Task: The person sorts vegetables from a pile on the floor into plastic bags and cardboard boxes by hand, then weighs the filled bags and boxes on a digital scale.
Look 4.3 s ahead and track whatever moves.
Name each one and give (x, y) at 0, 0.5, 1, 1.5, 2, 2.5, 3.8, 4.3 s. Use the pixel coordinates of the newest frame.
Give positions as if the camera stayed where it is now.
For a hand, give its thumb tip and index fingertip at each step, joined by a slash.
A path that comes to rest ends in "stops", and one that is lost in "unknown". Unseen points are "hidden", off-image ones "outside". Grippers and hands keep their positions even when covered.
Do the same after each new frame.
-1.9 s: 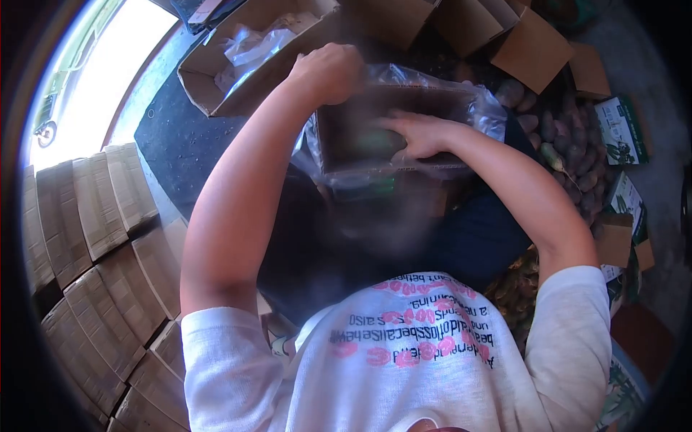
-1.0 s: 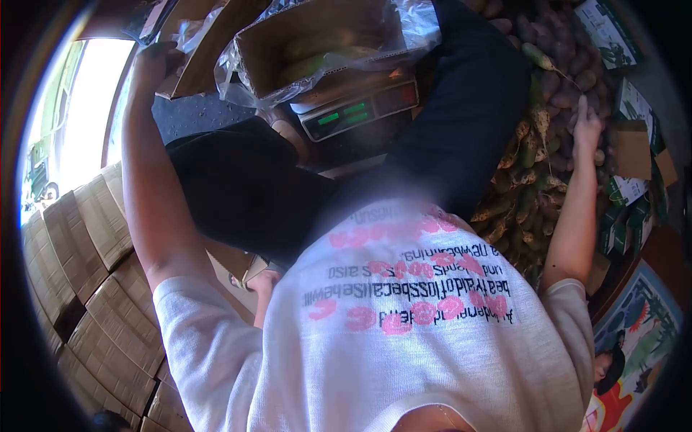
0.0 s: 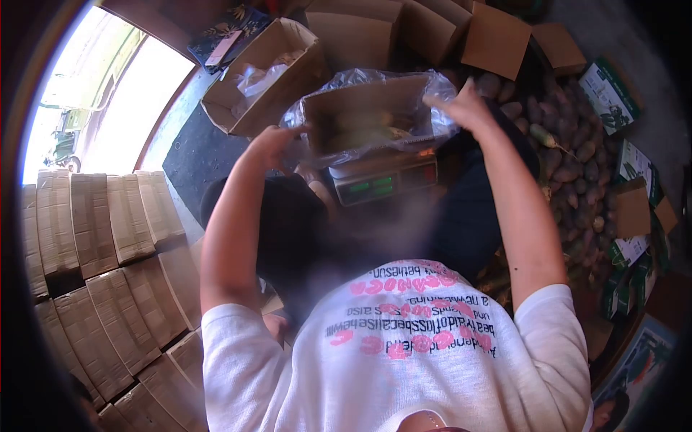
clear plastic bag: (368, 119) (376, 108) (363, 101) (336, 109) (370, 115) (374, 129) (365, 115) (376, 138)
left hand: (306, 124)/(300, 136) (303, 84)/(322, 75) (349, 97)/(355, 86) (358, 117)/(345, 98) (334, 111)/(342, 108) (323, 112)/(327, 111) (367, 109)/(372, 96) (342, 128)/(336, 124)
right hand: (428, 99)/(472, 77) (465, 88)/(442, 84) (384, 83)/(351, 72) (344, 108)/(322, 101) (410, 85)/(404, 93) (416, 109)/(408, 115) (374, 122)/(366, 113) (409, 120)/(406, 117)

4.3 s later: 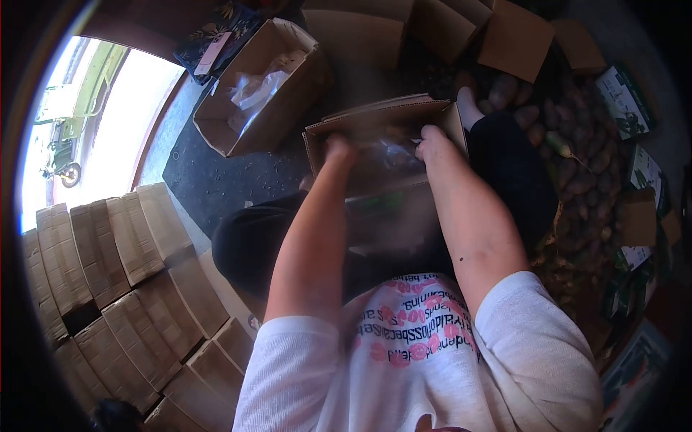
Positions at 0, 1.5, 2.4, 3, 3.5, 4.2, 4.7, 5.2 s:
open cardboard box of radishes: (384, 143) (388, 155) (377, 154) (383, 154) (385, 156) (377, 154) (383, 145) (358, 142)
clear plastic bag: (387, 154) (368, 164) (368, 164) (368, 164) (368, 164) (368, 164) (379, 151) (347, 160)
left hand: (350, 149)/(343, 143) (326, 145)/(318, 112) (399, 158)/(403, 145) (399, 215)/(425, 200) (414, 227)/(443, 205) (279, 140)/(276, 130) (277, 121)/(268, 119) (305, 154)/(301, 164)
right hand: (422, 132)/(419, 128) (429, 153)/(427, 147) (412, 159)/(415, 159) (409, 166)/(408, 163) (395, 172)/(398, 168) (423, 149)/(415, 135) (452, 142)/(459, 129) (456, 129)/(457, 128)

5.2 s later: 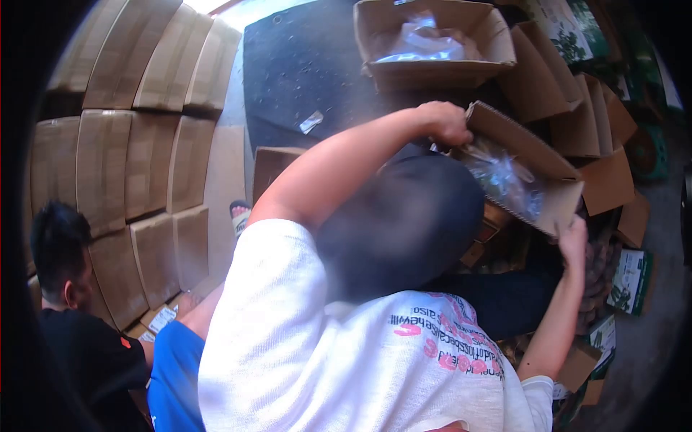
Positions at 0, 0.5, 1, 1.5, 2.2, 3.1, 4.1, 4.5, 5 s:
open cardboard box of radishes: (514, 171) (452, 102) (304, 121) (283, 78) (299, 104) (314, 76) stops
clear plastic bag: (503, 178) (436, 80) (293, 109) (285, 89) (302, 112) (292, 107) stops
open brown cardboard box: (541, 73) (541, 73) (541, 73) (541, 73) (541, 73) (578, 129) (504, 172) (500, 180) (500, 180)
clear plastic bag: hidden hidden hidden hidden hidden hidden (431, 47) (425, 33) (472, 6)
left hand: (471, 139)/(449, 139) (305, 55)/(315, 71) (187, 114)/(197, 117) (212, 83)/(212, 93) (239, 92)/(230, 87) (495, 79)/(496, 69) (395, 61)/(388, 52) (407, 16)/(401, 16) outside
right hand: (559, 217)/(557, 216) (601, 96)/(592, 81) (437, 50)/(426, 55) (357, 87)/(365, 93) (544, 121)/(540, 110) (610, 206)/(614, 193) (550, 125)/(548, 110) (480, 48)/(479, 40) (540, 4)/outside

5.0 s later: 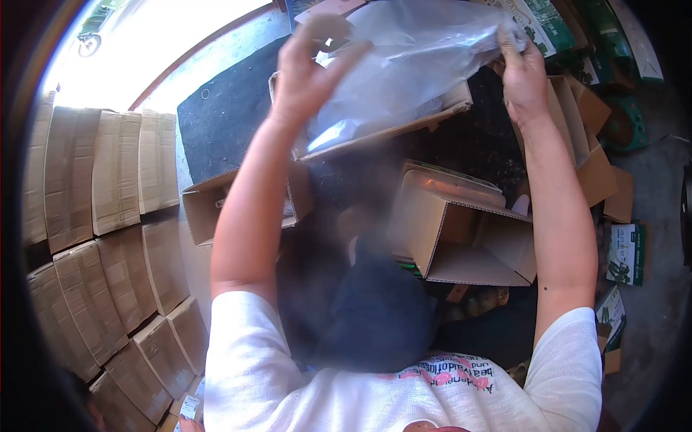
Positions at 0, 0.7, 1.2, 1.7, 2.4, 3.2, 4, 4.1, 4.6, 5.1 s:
clear plastic bag: (405, 65) (548, 77) (540, 123) (450, 131) (483, 170) (563, 265) (462, 257) (451, 250) (490, 268) (479, 218)
left hand: (366, 50)/(356, 30) (439, 93)/(399, 19) (574, 111)/(559, 112) (447, 83)/(461, 92) (557, 230)/(556, 215) unknown
right hand: (501, 32)/(489, 25) (643, 93)/(625, 58) (621, 86)/(616, 77) (516, 192)/(527, 182) (551, 223)/(558, 225) (601, 301)/(630, 282) (514, 261)/(504, 254) (501, 253)/(493, 246) (552, 267)/(555, 245) (559, 217)/(551, 217)

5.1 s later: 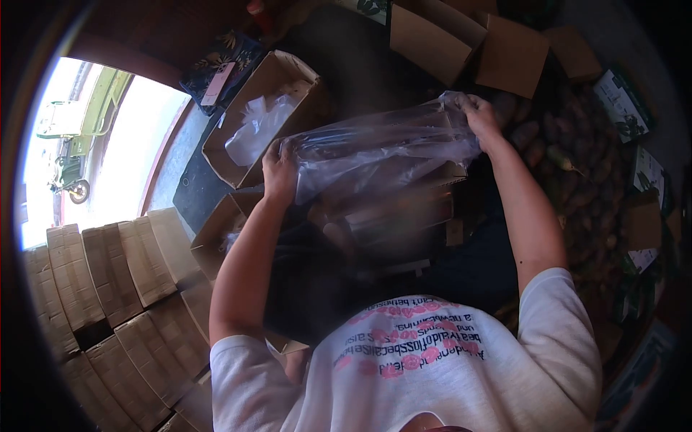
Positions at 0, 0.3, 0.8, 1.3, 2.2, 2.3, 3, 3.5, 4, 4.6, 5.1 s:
open brown cardboard box: (384, 162) (384, 162) (394, 170) (387, 172) (388, 170) (390, 170) (398, 170) (415, 162) (412, 161) (420, 180) (424, 185)
clear plastic bag: (381, 151) (385, 160) (393, 159) (385, 168) (385, 182) (385, 180) (395, 170) (415, 162) (412, 161) (413, 177) (416, 182)
empty brown cardboard box: (435, 38) (435, 38) (435, 38) (435, 38) (435, 38) (435, 38) (435, 38) (435, 38) (447, 33) (584, 140) (559, 187)
left hand: (293, 144)/(297, 141) (316, 172)/(321, 166) (338, 214)/(342, 204) (322, 232)/(325, 224) (319, 149)/(320, 153) (318, 150)/(319, 152) (365, 145)/(374, 123) (362, 150)/(366, 119) (368, 152)/(372, 124) (369, 153)/(374, 130) (360, 162)/(364, 135)
right hand: (457, 99)/(454, 105) (447, 129)/(442, 127) (479, 172)/(480, 165) (476, 190)/(471, 185) (369, 195)/(361, 193) (370, 195)/(363, 195) (446, 166)/(467, 133) (478, 81)/(483, 54) (477, 63)/(475, 60) (579, 187)/(586, 184) (547, 225)/(544, 225)

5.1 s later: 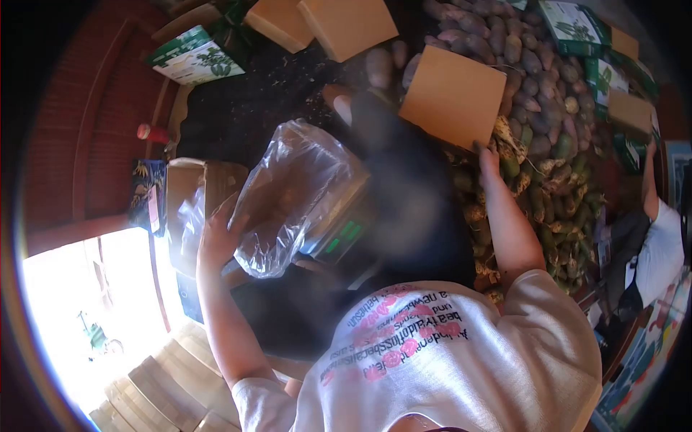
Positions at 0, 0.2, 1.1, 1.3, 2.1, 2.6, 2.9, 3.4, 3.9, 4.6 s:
open brown cardboard box: (297, 200) (293, 199) (272, 175) (266, 163) (275, 173) (303, 192) (301, 196) (292, 196) (299, 199) (293, 197)
clear plastic bag: (294, 200) (291, 199) (271, 174) (265, 161) (277, 175) (299, 193) (298, 196) (291, 197) (295, 198) (285, 197)
empty brown cardboard box: (454, 97) (449, 95) (452, 97) (452, 97) (452, 97) (452, 97) (452, 97) (452, 97) (501, 88) (592, 222)
empty brown cardboard box: (349, 24) (349, 24) (327, 15) (331, 16) (324, 57) (397, 15) (579, 82) (600, 211) stops
left hand: (243, 216)/(236, 193) (239, 209)/(230, 189) (219, 200)/(222, 194) (209, 184)/(216, 182) (214, 185)/(219, 178) (247, 186)/(246, 177) (256, 198)/(250, 182) (258, 193)/(251, 178) (260, 194)/(253, 177) (246, 203)/(233, 194)
right hand: (478, 138)/(478, 140) (476, 135)/(482, 136) (333, 19)/(325, 0) (307, 11)/outside (331, 46)/(341, 28) (452, 25)/(453, 18) (616, 122)/(620, 117) (496, 133)/(507, 138) (518, 135)/(521, 132) (551, 221)/(557, 224)

